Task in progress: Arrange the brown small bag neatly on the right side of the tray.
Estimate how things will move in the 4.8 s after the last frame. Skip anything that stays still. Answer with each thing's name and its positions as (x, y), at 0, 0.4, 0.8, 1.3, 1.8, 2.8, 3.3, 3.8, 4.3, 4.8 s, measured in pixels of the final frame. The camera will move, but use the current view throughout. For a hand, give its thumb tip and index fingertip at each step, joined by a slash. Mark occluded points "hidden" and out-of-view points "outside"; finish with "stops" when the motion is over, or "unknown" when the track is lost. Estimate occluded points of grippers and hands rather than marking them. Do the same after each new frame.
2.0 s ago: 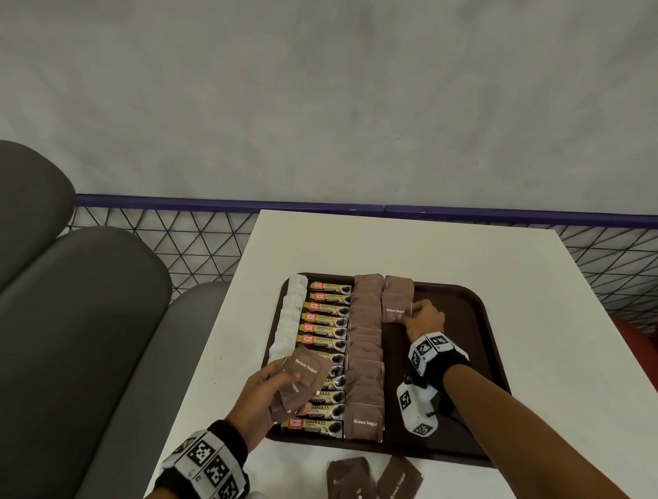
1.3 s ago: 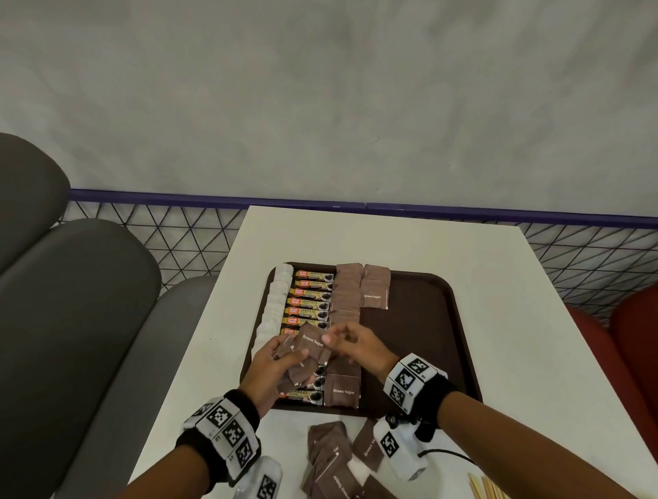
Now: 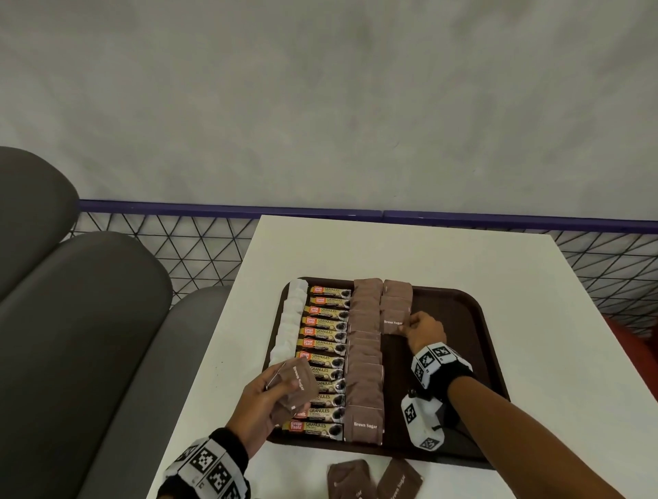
stack of brown sugar packets: (293, 387) (297, 388) (312, 388) (319, 400) (307, 383) (298, 376) (309, 383) (303, 412) (314, 406) (299, 399)
brown sugar packet: hidden (304, 381) (323, 381) (356, 366) (408, 329) (396, 327) (398, 333) (398, 333) (398, 333) hidden
brown sugar packet: hidden hidden hidden hidden hidden (305, 370) (317, 380) (330, 392) (385, 353) (398, 340)
brown sugar packet: hidden hidden hidden hidden hidden hidden hidden hidden (314, 410) (300, 400)
left hand: (301, 386)/(304, 362) (304, 389)/(307, 363) (320, 389)/(318, 365) (326, 387)/(331, 366) (314, 375)/(310, 354) (302, 376)/(300, 352) (312, 385)/(306, 363) (320, 380)/(320, 374) (319, 387)/(320, 364) (300, 378)/(303, 362)
right hand: (398, 325)/(404, 324) (401, 324)/(417, 317) (357, 342)/(362, 338) (352, 375)/(351, 365) (413, 331)/(412, 332) (399, 330)/(415, 323) (357, 356)/(361, 351) (336, 389)/(339, 380) (389, 354)/(390, 351) (403, 343)/(409, 340)

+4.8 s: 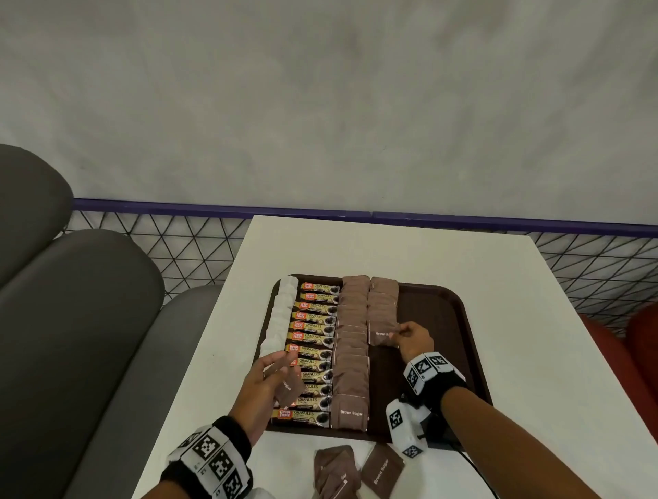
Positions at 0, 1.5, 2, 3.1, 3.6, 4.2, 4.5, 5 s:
pile of brown sugar packets: (350, 473) (350, 473) (350, 473) outside (350, 495) (355, 486) (350, 485) (352, 476)
brown sugar packet: (288, 387) (344, 353) (383, 334) stops
left hand: (288, 368)/(292, 352) (316, 366)/(313, 348) (309, 379)/(306, 365) outside/(325, 441) outside/(334, 461) outside/(351, 471) outside/(335, 455) outside/(328, 431)
right hand: (389, 336)/(394, 333) (353, 355)/(354, 351) (389, 337)/(395, 339) outside/(378, 453) outside/(360, 473) outside/(373, 455) outside/(360, 460) outside/(352, 459)

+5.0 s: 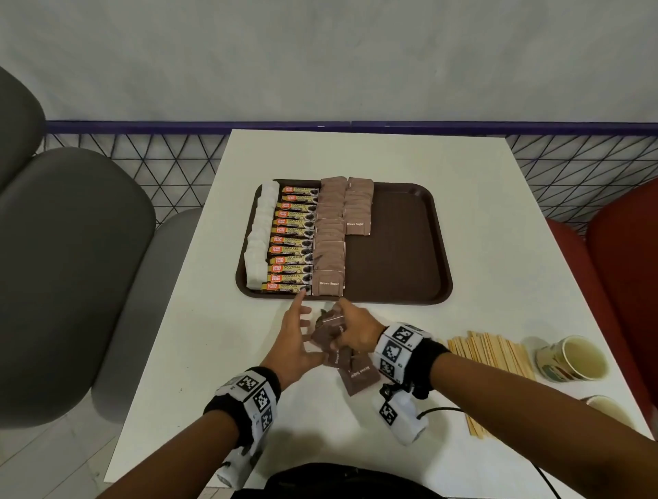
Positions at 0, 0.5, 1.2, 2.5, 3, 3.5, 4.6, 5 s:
pile of brown sugar packets: (335, 341) (374, 323) (328, 310) (289, 289) (291, 286) (263, 286) (277, 282) (277, 286)
brown sugar packet: hidden hidden hidden (312, 285) (335, 266) (359, 228) stops
brown sugar packet: hidden hidden hidden hidden hidden (268, 274) (291, 274) (320, 257)
left hand: (332, 356)/(309, 292) (363, 372)/(349, 344) (309, 280)/(340, 289) (306, 286)/(308, 270) (303, 281)/(307, 269) (267, 286)/(275, 264) (287, 276)/(287, 259) (288, 277)/(292, 264)
right hand: (330, 348)/(330, 314) (372, 332)/(377, 302) (328, 316)/(325, 292) (316, 278)/(321, 273) (344, 269)/(345, 265) (366, 232)/(371, 230) (319, 254)/(319, 251) (333, 261)/(333, 257)

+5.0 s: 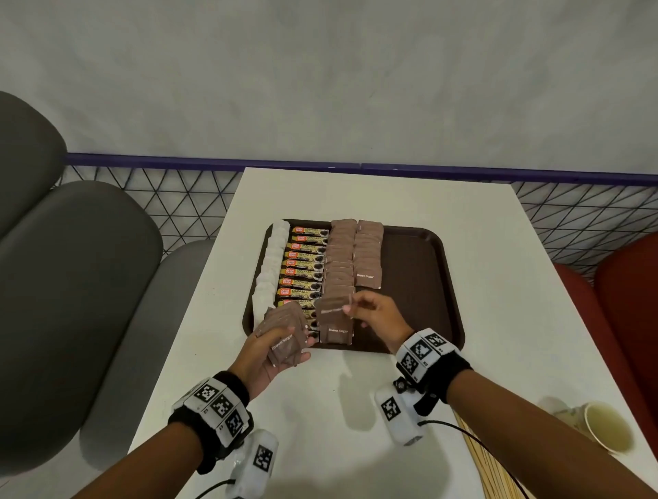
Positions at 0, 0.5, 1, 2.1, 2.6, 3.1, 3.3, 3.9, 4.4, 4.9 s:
pile of brown sugar packets: (285, 333) (279, 336) (275, 331) (281, 320) (280, 327) (278, 324) (278, 324) (279, 321) (283, 318) (278, 324)
brown sugar packet: (333, 311) (378, 286) (368, 281) (368, 278) (368, 278) hidden hidden hidden hidden hidden
brown sugar packet: hidden hidden hidden (302, 333) (340, 300) (378, 288) (370, 286) (368, 286) (368, 286) hidden
brown sugar packet: hidden hidden hidden hidden hidden hidden hidden (293, 320) (309, 320) (366, 286)
left hand: (298, 327)/(302, 312) (287, 337)/(294, 316) (286, 334)/(289, 317) (300, 323)/(298, 307) (284, 323)/(289, 311) (284, 327)/(287, 311) (285, 328)/(286, 310) (285, 326)/(286, 308) (296, 324)/(296, 304) (281, 317)/(289, 306)
right hand: (343, 310)/(344, 307) (386, 287)/(388, 285) (368, 290)/(379, 285) (309, 332)/(314, 327) (345, 301)/(345, 295) (384, 289)/(388, 289) (378, 288)/(380, 288) (375, 283)/(384, 282) (315, 308)/(315, 303) (369, 285)/(370, 285)

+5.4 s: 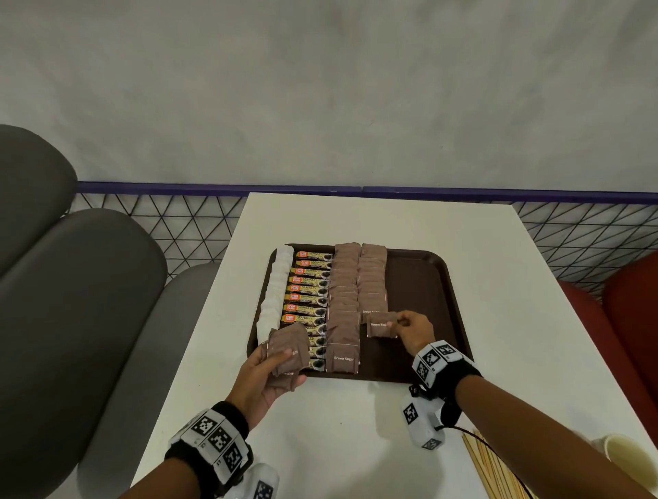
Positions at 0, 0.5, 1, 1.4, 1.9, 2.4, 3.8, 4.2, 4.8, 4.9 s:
brown sugar packet: hidden hidden hidden (311, 348) (382, 317) (377, 332) (376, 330) hidden hidden hidden
brown sugar packet: hidden hidden hidden hidden (304, 338) (301, 341) (316, 342) (379, 327) (374, 332) (374, 332)
left hand: (294, 352)/(294, 337) (288, 354)/(293, 338) (298, 355)/(298, 336) (306, 357)/(307, 338) (295, 351)/(299, 338) (291, 353)/(294, 341) (303, 352)/(303, 340) (290, 359)/(293, 343) (292, 347)/(296, 341) (292, 346)/(297, 342)
right hand: (389, 322)/(391, 320) (376, 323)/(385, 316) (374, 309)/(386, 297) (313, 349)/(319, 344) (390, 318)/(391, 315) (387, 335)/(387, 328) (319, 342)/(322, 337) (385, 327)/(387, 327) (380, 333)/(388, 332) (380, 332)/(388, 331)

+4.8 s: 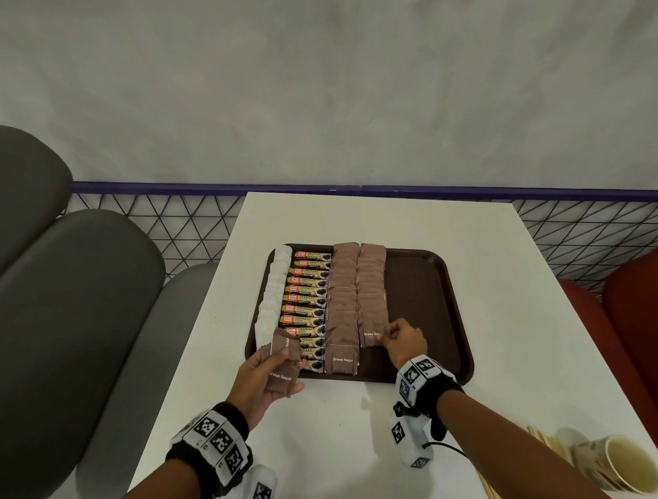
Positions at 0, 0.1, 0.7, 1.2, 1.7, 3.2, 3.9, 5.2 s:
pile of brown sugar packets: (283, 361) (283, 361) (294, 362) (295, 368) (293, 374) (299, 353) (289, 352) (302, 354)
brown sugar packet: hidden hidden (297, 347) (307, 350) (346, 324) (380, 339) hidden hidden
brown sugar packet: hidden hidden hidden hidden hidden (304, 347) (315, 348) (371, 348)
left hand: (290, 349)/(295, 343) (290, 348)/(295, 344) (301, 351)/(305, 344) (306, 358)/(307, 350) (308, 363)/(309, 353) (302, 349)/(303, 344) (308, 353)/(305, 336) (295, 345)/(301, 339)
right hand: (380, 334)/(387, 333) (379, 332)/(387, 332) (320, 336)/(321, 329) (313, 351)/(328, 351) (354, 324)/(357, 320) (322, 338)/(327, 332) (324, 346)/(328, 335) (361, 331)/(369, 322)

